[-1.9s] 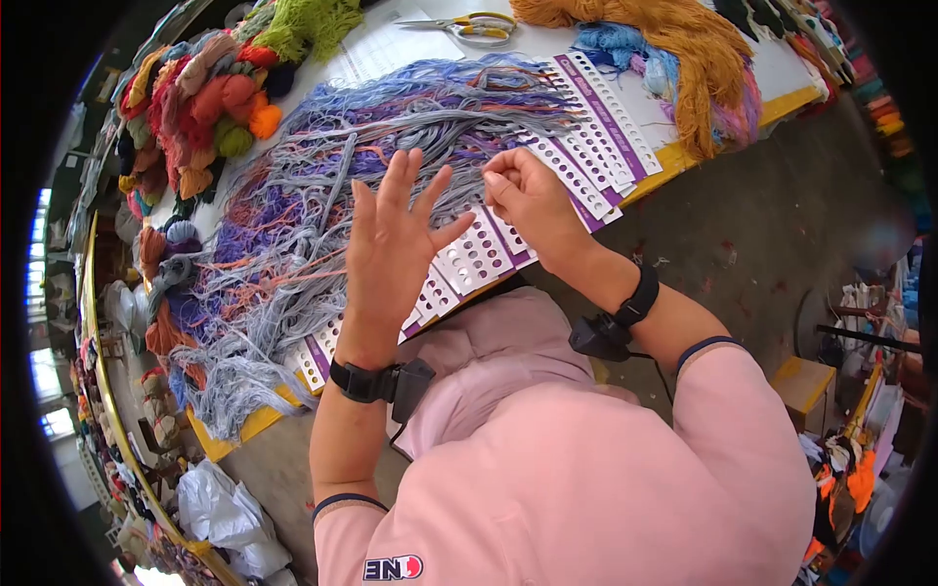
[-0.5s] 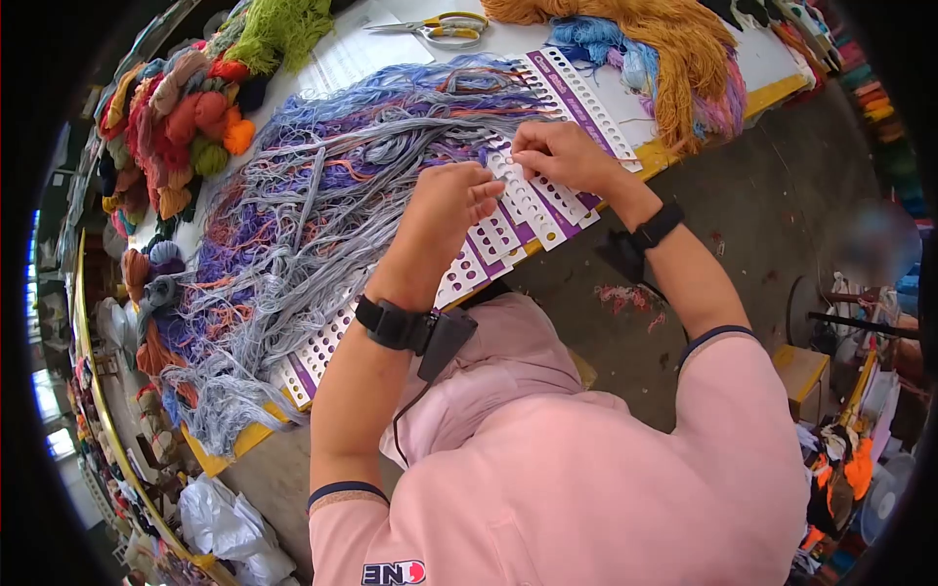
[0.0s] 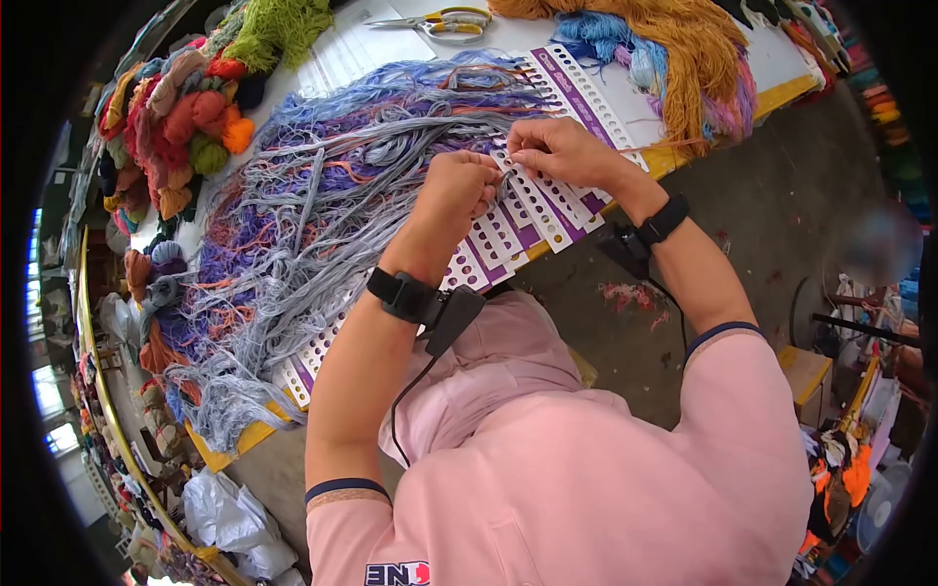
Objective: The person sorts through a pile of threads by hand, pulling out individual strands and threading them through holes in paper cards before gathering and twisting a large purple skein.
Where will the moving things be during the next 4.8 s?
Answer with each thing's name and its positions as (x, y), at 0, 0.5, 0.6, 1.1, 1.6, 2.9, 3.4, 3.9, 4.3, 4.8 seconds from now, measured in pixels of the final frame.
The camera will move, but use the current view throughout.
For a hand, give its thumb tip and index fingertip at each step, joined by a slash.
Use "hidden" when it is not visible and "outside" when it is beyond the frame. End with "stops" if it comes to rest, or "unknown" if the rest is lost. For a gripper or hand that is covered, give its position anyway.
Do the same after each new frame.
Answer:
salmon-orange thread strand: (501, 167) (497, 167) (500, 162) (358, 217) (367, 210) stops
white and purple punched paper card: (536, 205) (541, 207) (541, 206) (543, 212) (537, 210) (526, 203) (521, 203) (512, 209) stops
left hand: (498, 168)/(502, 169) (474, 156)/(481, 158) (482, 154)/(489, 156) (151, 321)/(146, 313) (464, 190)/(466, 156) (527, 262)/(525, 230) (502, 227)/(486, 186) (251, 259)/(226, 242) (158, 327)/(132, 321) (147, 303)/(144, 298)
right hand: (518, 160)/(519, 159) (519, 169)/(524, 163) (519, 167)/(522, 165) (525, 163)/(517, 158) (518, 153)/(486, 132) (571, 233)/(556, 195) (559, 203)/(559, 183) (515, 188)/(526, 180) (510, 186)/(521, 181) (510, 185)/(517, 177)

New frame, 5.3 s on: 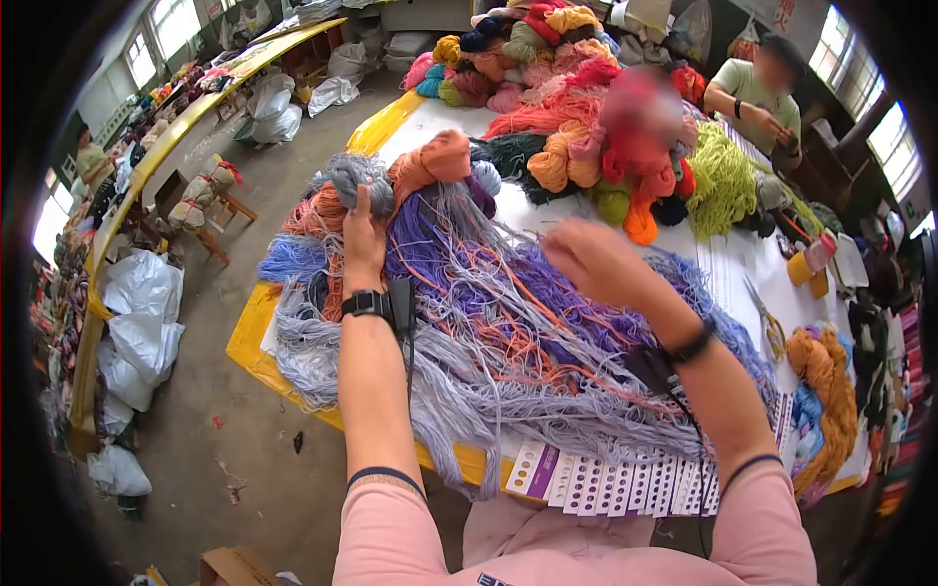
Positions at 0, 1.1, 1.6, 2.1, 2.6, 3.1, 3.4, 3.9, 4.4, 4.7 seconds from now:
purple thread skein: (425, 231) (426, 204) (484, 170) (818, 483) (856, 468) (841, 490) (712, 467) (687, 491) (689, 471) (704, 516)
gray thread skein: (359, 183) (357, 210) (341, 216) (415, 210) (432, 158) (428, 175) (426, 186) stops
salmon-orange thread skein: (429, 163) (348, 173) (333, 180) (441, 178) (444, 182) (484, 193) (469, 194) stops
left hand: (364, 186)/(372, 176) (347, 201)/(348, 193) (335, 203)/(336, 196) (414, 198)/(410, 187) (439, 169)/(419, 159) (601, 238)/(599, 224) (770, 471)/(762, 469) (723, 507)/(740, 483) (719, 464)/(725, 456) (745, 508)/(757, 494)
right hand: (554, 252)/(556, 242) (426, 152)/(423, 153) (520, 128)/(525, 107) unknown

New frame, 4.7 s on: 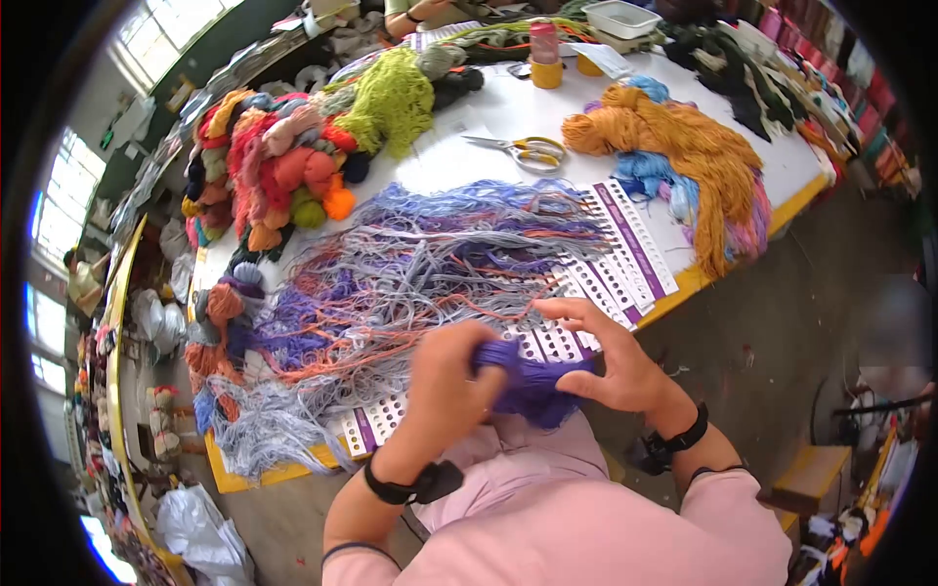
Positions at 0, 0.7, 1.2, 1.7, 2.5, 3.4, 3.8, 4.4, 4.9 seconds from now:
purple thread skein: (528, 381) (520, 375) (471, 367) (492, 369) (493, 362) (501, 366) stops
left hand: (490, 363)/(491, 339) (517, 395)/(524, 396) (440, 328)/(480, 328) (475, 328)/(503, 312) (483, 329)/(504, 314) (509, 351)/(513, 326) (509, 349)/(512, 324) (511, 347)/(512, 323) (516, 355)/(515, 326)
right hand: (557, 381)/(551, 318) (535, 381)/(532, 377) (514, 335)/(518, 315) (504, 338)/(502, 344) (513, 336)/(509, 341) (520, 343)/(518, 349) (527, 339)/(523, 344) (530, 336)/(526, 342) (523, 350)/(521, 348)

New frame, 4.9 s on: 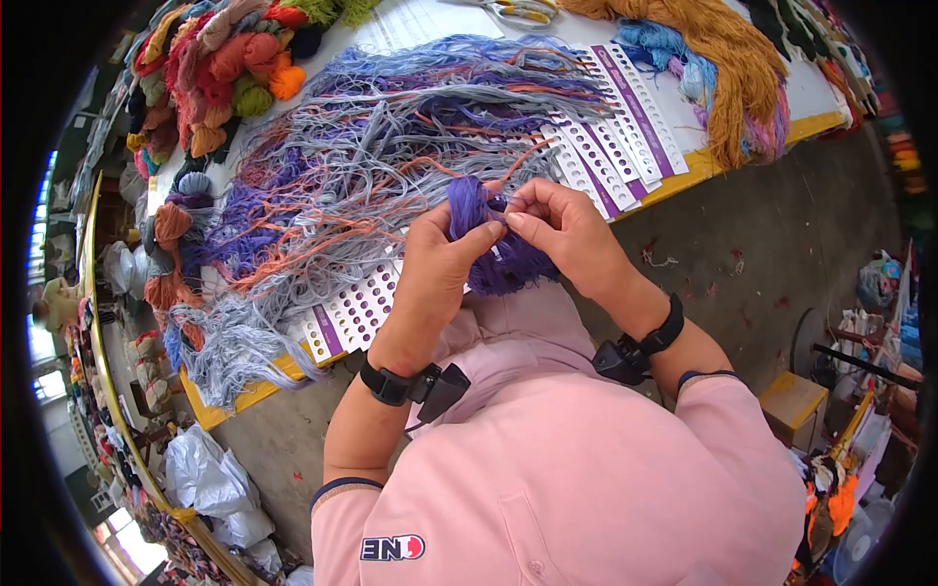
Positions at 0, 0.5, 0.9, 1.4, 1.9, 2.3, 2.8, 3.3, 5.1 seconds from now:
purple thread skein: (487, 240) (489, 238) (490, 267) (302, 323) (229, 164) (375, 141) (375, 135) (373, 131) (72, 308)
purple thread strand: hidden (513, 205) (600, 217) (678, 257) (623, 191) (549, 122) (545, 121) (538, 125) hidden
left hand: (500, 225)/(498, 190) (491, 218)/(499, 187) (470, 282)/(482, 297) (76, 369)/(84, 401) (324, 47)/(339, 53) (522, 121)/(533, 128) (545, 130)/(549, 129) (526, 131)/(519, 136) unknown
right hand: (508, 220)/(506, 217) (531, 193)/(522, 197) (649, 188)/(640, 196) (826, 200)/(826, 206) (705, 106)/(701, 105) (566, 125)/(571, 130) (567, 124)/(570, 125) (562, 121)/(564, 124) unknown

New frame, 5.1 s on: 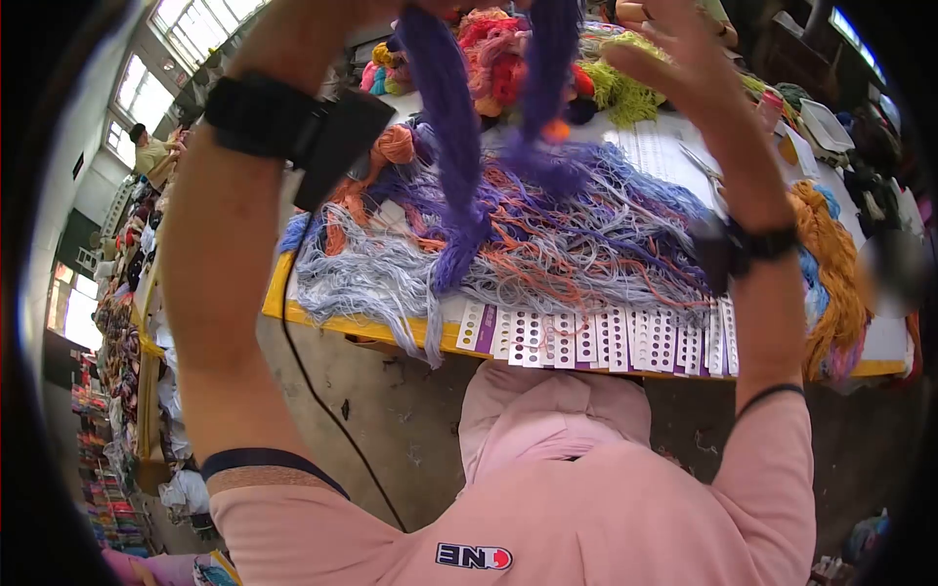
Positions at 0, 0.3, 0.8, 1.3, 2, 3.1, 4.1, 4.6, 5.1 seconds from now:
purple thread skein: (447, 110) (460, 86) (485, 115) (451, 156) (526, 163) (309, 123) (377, 198) stops
salmon-orange thread skein: (391, 146) (391, 146) hidden hidden hidden (325, 188) (342, 128) (391, 147) (394, 143)
left hand: outside/(528, 12) outside/(491, 1) (502, 123)/(519, 104) (473, 138)/(479, 126) (460, 135)/(453, 100) (321, 185)/(325, 180) (348, 119)/(331, 119) (351, 126)/(348, 119) (383, 346)/(387, 347)
right hand: (596, 50)/outside (528, 110)/(537, 122) (493, 124)/(484, 99) (506, 136)/(519, 107) (509, 149)/(515, 135) (294, 13)/(285, 27) (468, 237)/(460, 207) (472, 238)/(466, 210) (468, 216)/(461, 201)

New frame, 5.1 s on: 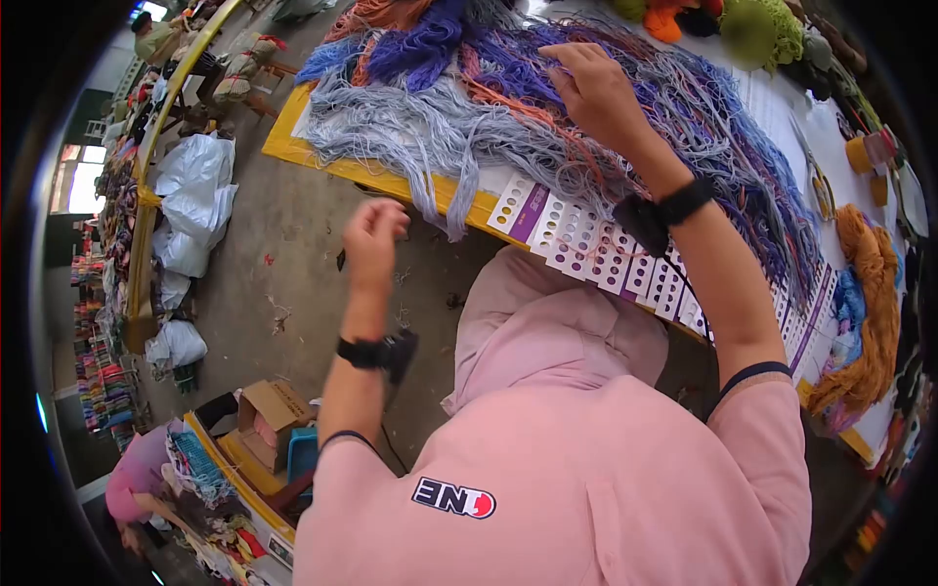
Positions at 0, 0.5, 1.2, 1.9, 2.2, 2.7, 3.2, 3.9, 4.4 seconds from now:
pale blue-gray thread skein: (403, 135) (432, 140) (372, 96) (559, 102) (535, 97) (531, 91) (536, 93) (581, 102) (581, 106)
left hand: (396, 205)/(400, 207) (470, 237)/(452, 231) unknown
right hand: (551, 71)/(546, 51) (701, 196)/(694, 177) (643, 209)/(653, 149) (803, 321)/(805, 315) (788, 310)/(795, 301) (786, 303)/(793, 304) (788, 307)/(794, 286) (818, 337)/(819, 328) (798, 320)/(800, 310)

